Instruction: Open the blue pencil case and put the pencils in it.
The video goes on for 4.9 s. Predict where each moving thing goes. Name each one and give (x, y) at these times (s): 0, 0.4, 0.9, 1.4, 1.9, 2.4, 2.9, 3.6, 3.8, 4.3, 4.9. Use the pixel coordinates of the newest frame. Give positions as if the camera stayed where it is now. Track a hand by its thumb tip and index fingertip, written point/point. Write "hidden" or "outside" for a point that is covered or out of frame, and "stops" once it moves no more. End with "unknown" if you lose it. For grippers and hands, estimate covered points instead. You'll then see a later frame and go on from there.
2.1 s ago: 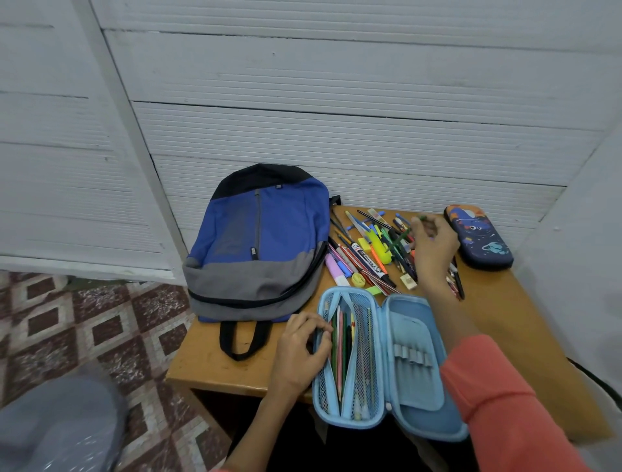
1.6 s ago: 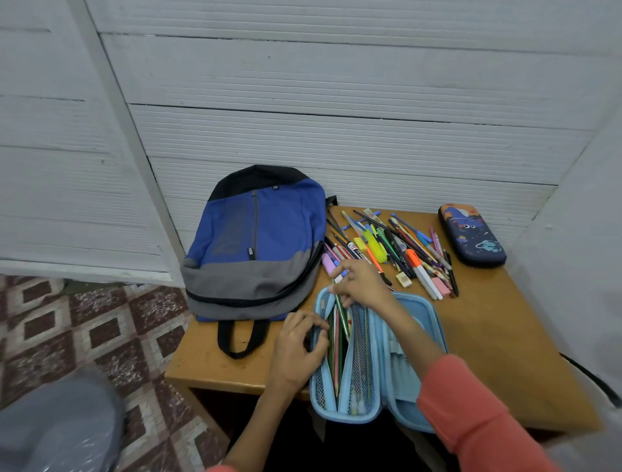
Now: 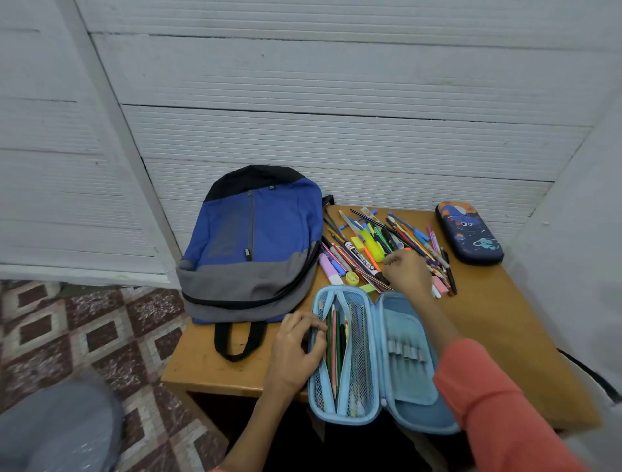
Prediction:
yellow and blue pencils: hidden hidden hidden hidden hidden hidden hidden hidden hidden (343, 226) (333, 260)
right hand: (389, 266)/(381, 266) (430, 263)/(423, 258) (409, 267)/(399, 260) (385, 261)/(388, 246) (383, 261)/(384, 257) (368, 247)/(369, 243) (345, 239)/(354, 235) (348, 236)/(349, 232) (350, 239)/(351, 232) (343, 232)/(348, 241) (332, 250)/(336, 255)

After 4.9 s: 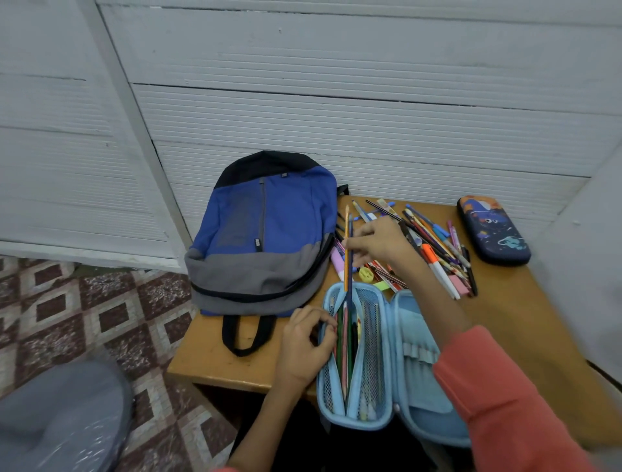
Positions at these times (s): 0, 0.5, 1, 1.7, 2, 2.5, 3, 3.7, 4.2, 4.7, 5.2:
yellow and blue pencils: (348, 255) (347, 325) (354, 340) (355, 339) (355, 341) (354, 345) (353, 347) hidden hidden hidden hidden
green pencil: hidden hidden hidden hidden hidden hidden hidden hidden hidden (418, 264) (402, 232)
right hand: (347, 245)/(351, 250) (347, 324)/(356, 323) (344, 331)/(353, 298) (348, 305)/(349, 299) (355, 303)/(348, 299) (350, 305)/(348, 295) (347, 299)/(347, 301) (431, 267)/(436, 272) (424, 276)/(434, 273) (420, 273)/(434, 276) (428, 213)/(422, 215)

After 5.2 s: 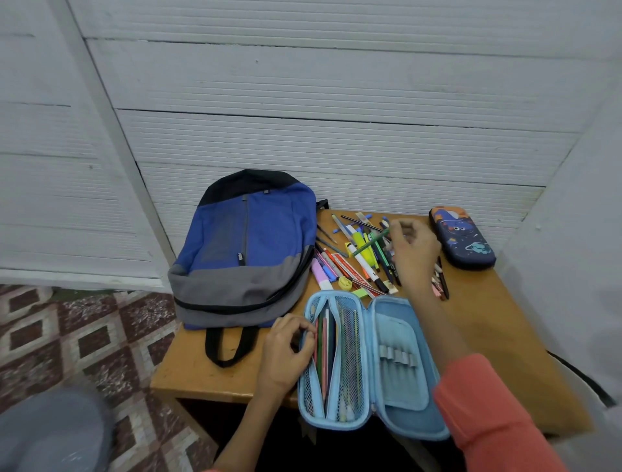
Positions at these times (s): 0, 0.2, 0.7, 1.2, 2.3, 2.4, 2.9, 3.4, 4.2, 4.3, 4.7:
green pencil: (372, 240) (331, 298) (319, 347) (317, 351) (319, 349) (319, 349) (319, 349) hidden hidden hidden hidden
black pencil: hidden hidden hidden hidden hidden (421, 269) (415, 237) (331, 304) (332, 343) stops
left hand: (311, 334)/(314, 335) (311, 333)/(314, 335) (311, 334)/(314, 335) (310, 333)/(318, 332) (314, 333)/(318, 329) (313, 333)/(317, 329) (314, 333)/(314, 328) (315, 332)/(312, 326) (326, 341)/(331, 337) (332, 346)/(334, 337) (339, 346)/(342, 327)
right hand: (396, 222)/(391, 224) (336, 262)/(333, 269) (319, 314)/(319, 317) (320, 336)/(322, 316) (424, 271)/(426, 268) (423, 272)/(425, 270) (429, 223)/(429, 223) (328, 265)/(326, 268) (325, 320)/(331, 301) (325, 322)/(332, 301) (337, 315)/(332, 300)

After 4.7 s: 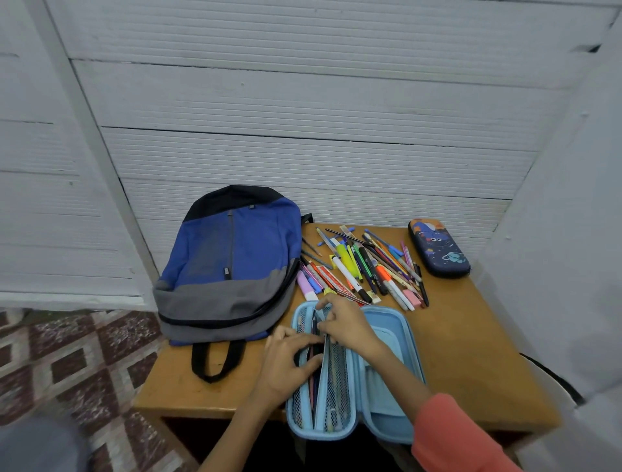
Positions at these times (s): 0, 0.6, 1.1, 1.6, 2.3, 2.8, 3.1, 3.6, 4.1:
purple pencil: hidden hidden (396, 273) (398, 268) (334, 280) (317, 340) (318, 349) (319, 353) (322, 352)
left hand: (326, 356)/(328, 337) (312, 348)/(316, 338) (305, 347)/(311, 336) (304, 346)/(309, 338) stops
right hand: (323, 326)/(318, 311) (350, 299)/(350, 296) (422, 283)/(420, 286) (417, 279)/(417, 282) (347, 240)/(344, 241) (310, 307)/(310, 312) (317, 324)/(316, 316) (318, 321)/(322, 316) (330, 296)/(330, 301)

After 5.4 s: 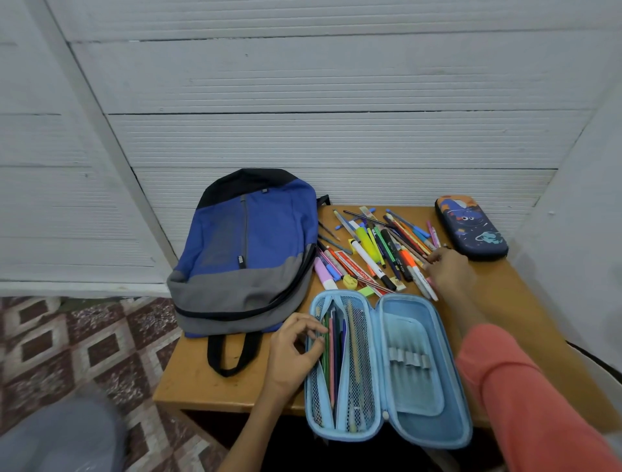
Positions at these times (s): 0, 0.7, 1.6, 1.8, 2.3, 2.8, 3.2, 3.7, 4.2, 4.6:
dark brown pencil: (414, 249) (394, 226) (335, 347) (336, 351) (336, 355) (337, 356) (337, 358) (337, 357) hidden hidden
left hand: (320, 338)/(326, 332) (320, 338)/(326, 332) (318, 341)/(326, 335) (320, 340)/(326, 333) (319, 341)/(325, 334) (320, 341)/(327, 333) (316, 339)/(322, 330) (321, 341)/(314, 327) stops
right hand: (428, 265)/(430, 261) (402, 197)/(401, 193) (325, 307)/(330, 302) (322, 309)/(330, 305) (333, 320)/(335, 312) (333, 329)/(328, 308) (322, 326)/(325, 316) (322, 325)/(328, 318) (324, 264)/(336, 271) (331, 267)/(344, 276)

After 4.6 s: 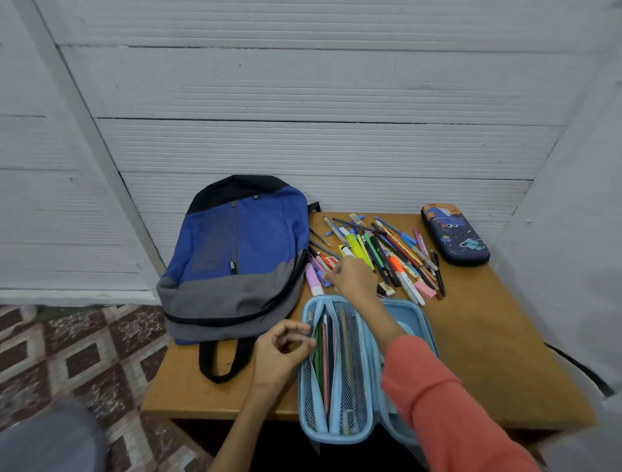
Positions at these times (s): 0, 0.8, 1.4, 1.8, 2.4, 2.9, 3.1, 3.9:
pink and dark green pencils: hidden hidden (417, 270) (423, 246) (330, 319) (325, 333) (321, 340) (328, 348)
left hand: (316, 344)/(308, 334) (316, 344)/(308, 334) (314, 343)/(308, 336) (315, 344)/(309, 336) (313, 342)/(296, 347) (312, 344)/(300, 345) stops
right hand: (322, 273)/(336, 281) (435, 273)/(435, 276) (423, 282)/(435, 280) (427, 249)/(429, 252) (346, 307)/(340, 310) (334, 315)/(322, 322) (328, 323)/(313, 329) (317, 330)/(324, 313)

